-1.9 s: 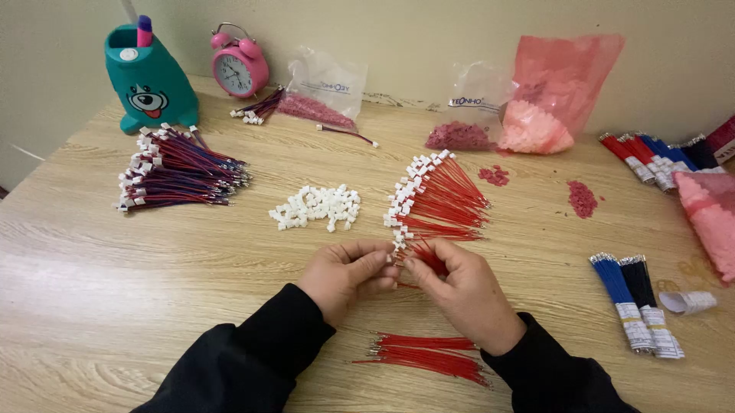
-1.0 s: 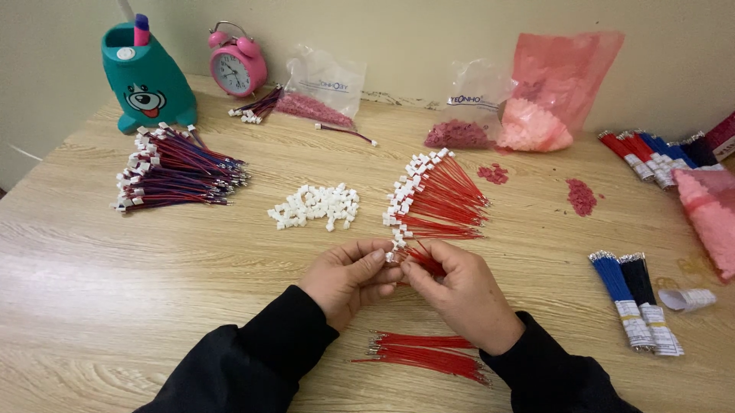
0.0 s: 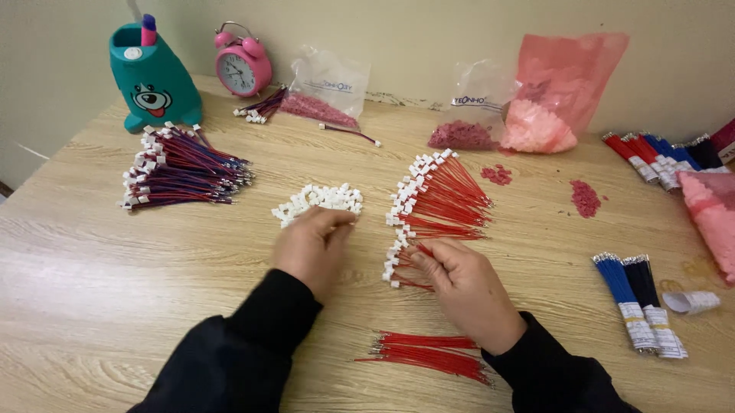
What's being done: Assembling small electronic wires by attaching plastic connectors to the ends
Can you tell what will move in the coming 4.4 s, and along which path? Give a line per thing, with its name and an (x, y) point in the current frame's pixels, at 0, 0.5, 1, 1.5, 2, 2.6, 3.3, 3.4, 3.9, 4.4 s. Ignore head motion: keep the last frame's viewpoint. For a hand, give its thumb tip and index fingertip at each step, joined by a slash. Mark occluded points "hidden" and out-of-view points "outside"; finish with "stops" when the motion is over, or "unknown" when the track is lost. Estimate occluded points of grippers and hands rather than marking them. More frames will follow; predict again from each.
small bunch of red wires: (423, 251) (425, 240) (421, 251) (438, 254) (434, 255) (434, 255) (428, 255) (423, 250) (421, 244) (420, 251)
left hand: (349, 225)/(354, 217) (352, 219)/(342, 223) (402, 253)/(406, 245) (392, 253)/(400, 244) (388, 247)/(396, 243) (392, 247)/(399, 246) (396, 248)/(399, 246) (370, 227)/(367, 222) (340, 223)/(339, 224) (393, 250)/(400, 251)
right hand: (414, 257)/(409, 247) (421, 248)/(420, 251) (416, 259)/(411, 256) (416, 258)/(414, 257) (416, 259)/(413, 263) (416, 258)/(418, 263) (411, 260)/(408, 254) (415, 256)/(410, 251) (420, 251)/(416, 247) (416, 259)/(409, 258)

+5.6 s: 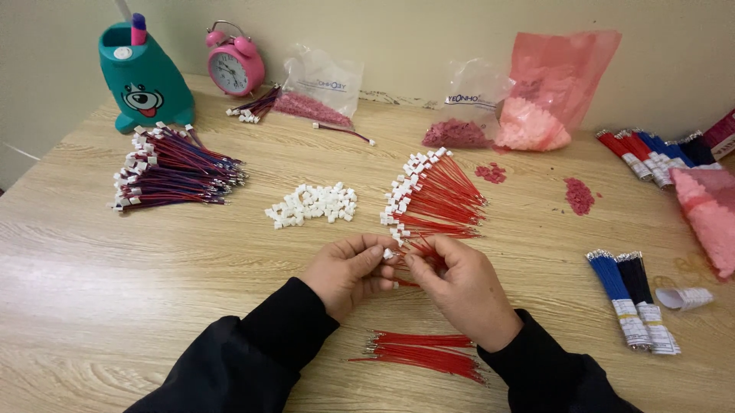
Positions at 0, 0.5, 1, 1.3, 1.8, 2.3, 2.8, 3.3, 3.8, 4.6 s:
small bunch of red wires: (426, 254) (424, 255) (423, 256) (419, 258) (415, 259) (415, 246) (410, 250) (412, 255) (422, 254) (421, 255)
left hand: (383, 250)/(394, 246) (381, 249)/(393, 246) (384, 252)/(396, 249) (386, 251)/(396, 249) (391, 251)/(401, 249) (341, 215)/(332, 211) (378, 247)/(387, 240) (390, 252)/(392, 251) (388, 254)/(392, 250) (384, 257)/(394, 247)

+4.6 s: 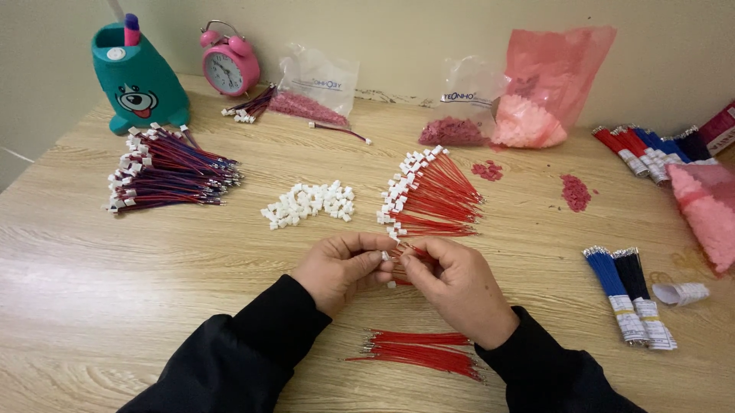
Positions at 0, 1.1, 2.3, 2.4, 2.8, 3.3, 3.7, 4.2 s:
left hand: (381, 256)/(391, 245) (351, 226)/(358, 218) (341, 218)/(341, 216) (342, 221)/(340, 215) (338, 222)/(343, 216) (374, 242)/(384, 235) (379, 249)/(387, 240) (377, 250)/(382, 242)

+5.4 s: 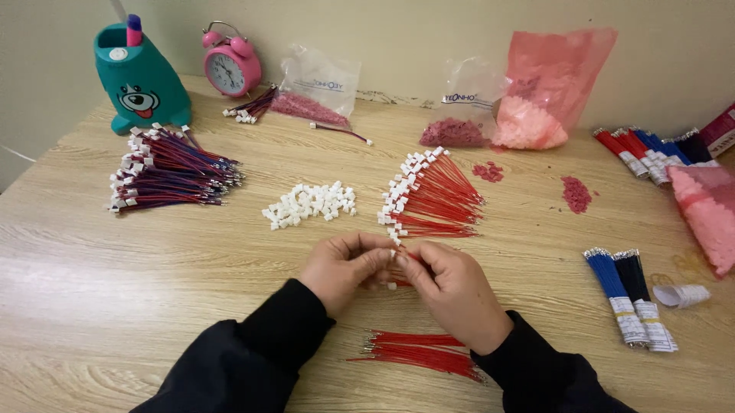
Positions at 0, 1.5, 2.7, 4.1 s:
left hand: (389, 253)/(393, 248) (389, 256)/(390, 255) (382, 255)/(387, 247) (334, 219)/(335, 215)
right hand: (400, 260)/(406, 277) (402, 262)/(396, 255) (405, 261)/(402, 261) (413, 249)/(415, 247)

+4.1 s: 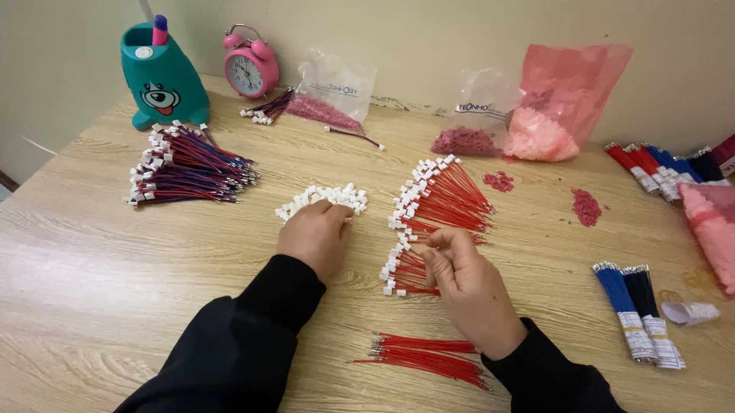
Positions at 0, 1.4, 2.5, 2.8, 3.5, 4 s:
small bunch of red wires: (424, 244) (426, 260) hidden hidden hidden hidden
thick bundle of red wires: (427, 357) (427, 357) (427, 357) (420, 350) (440, 311) (444, 284)
small pile of red wires with white connectors: (410, 270) (410, 270) (410, 270) (410, 270) (420, 276) (426, 256)
left hand: (347, 221)/(348, 218) (397, 257)/(402, 245) (386, 250)/(392, 231) (377, 241)/(383, 230) (406, 309)/(396, 274) (401, 252)/(401, 247)
right hand: (426, 253)/(427, 251) (421, 263)/(415, 264) (416, 290)/(414, 278) (404, 377)/(417, 336) (436, 322)/(439, 325) (438, 294)/(433, 295)

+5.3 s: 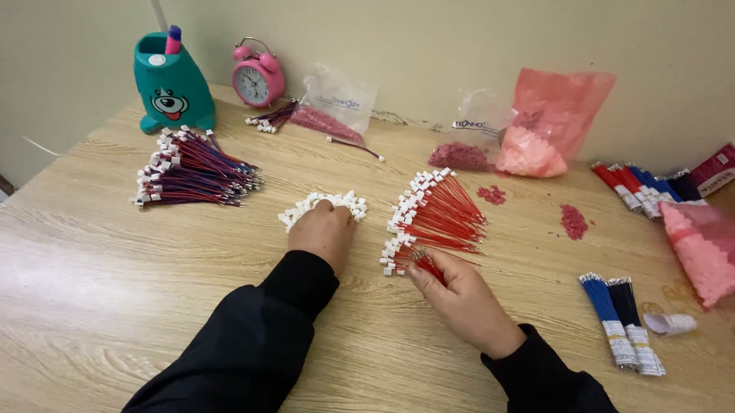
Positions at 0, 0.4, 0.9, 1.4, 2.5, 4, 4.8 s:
thick bundle of red wires: (430, 266) (435, 273) (418, 268) (207, 306) (434, 271) (437, 272) (460, 253)
left hand: (351, 218)/(341, 222) (336, 240)/(340, 233) (325, 229)/(322, 239) (138, 330)/(149, 332) (391, 271)/(400, 259) (395, 277)/(400, 262) (401, 273)/(405, 267)
right hand: (409, 270)/(396, 262) (412, 277)/(406, 276) (396, 272)/(388, 259) (183, 322)/(180, 302) (410, 271)/(400, 261) (414, 275)/(410, 273) (443, 252)/(440, 263)

